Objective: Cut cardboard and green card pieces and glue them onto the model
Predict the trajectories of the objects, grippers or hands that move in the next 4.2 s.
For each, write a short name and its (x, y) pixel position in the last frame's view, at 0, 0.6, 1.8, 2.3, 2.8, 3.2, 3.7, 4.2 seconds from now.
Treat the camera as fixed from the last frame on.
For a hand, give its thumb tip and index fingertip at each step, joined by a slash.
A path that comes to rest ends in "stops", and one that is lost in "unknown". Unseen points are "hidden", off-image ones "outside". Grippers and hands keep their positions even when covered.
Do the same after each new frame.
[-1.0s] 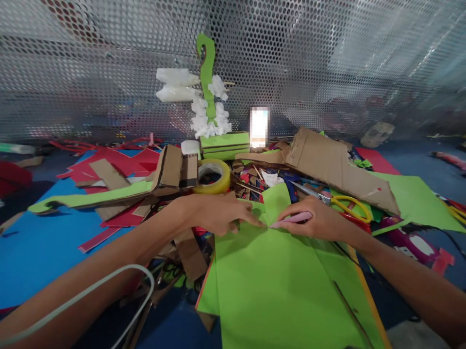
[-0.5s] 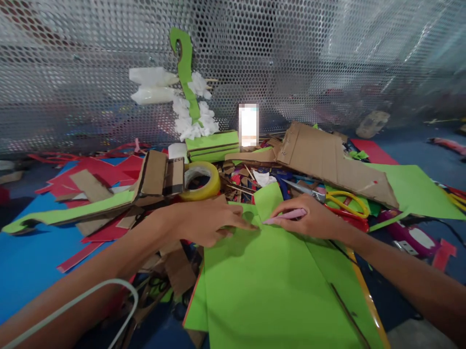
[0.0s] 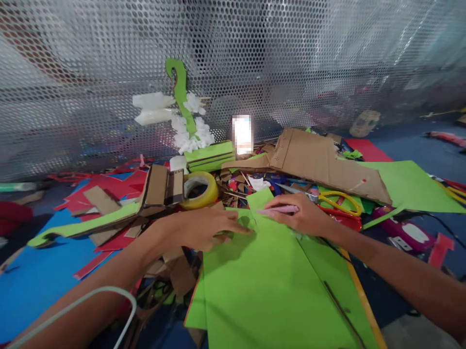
large green card sheet with notched corner: (261, 283) (261, 286) (256, 277) (200, 148) (231, 175) (215, 172) (176, 177) (159, 164)
pink craft knife: (280, 209) (266, 204) (270, 197) (257, 191) hidden hidden hidden hidden
left hand: (226, 237)/(253, 234) (240, 234)/(239, 222) (220, 238)/(213, 243) (165, 199)/(169, 190) (232, 224)/(222, 217) (226, 224)/(216, 238) (214, 211)/(209, 231) (206, 209)/(203, 232)
right hand: (268, 213)/(261, 211) (272, 219)/(254, 220) (256, 210)/(250, 209) (259, 189)/(253, 188) unknown

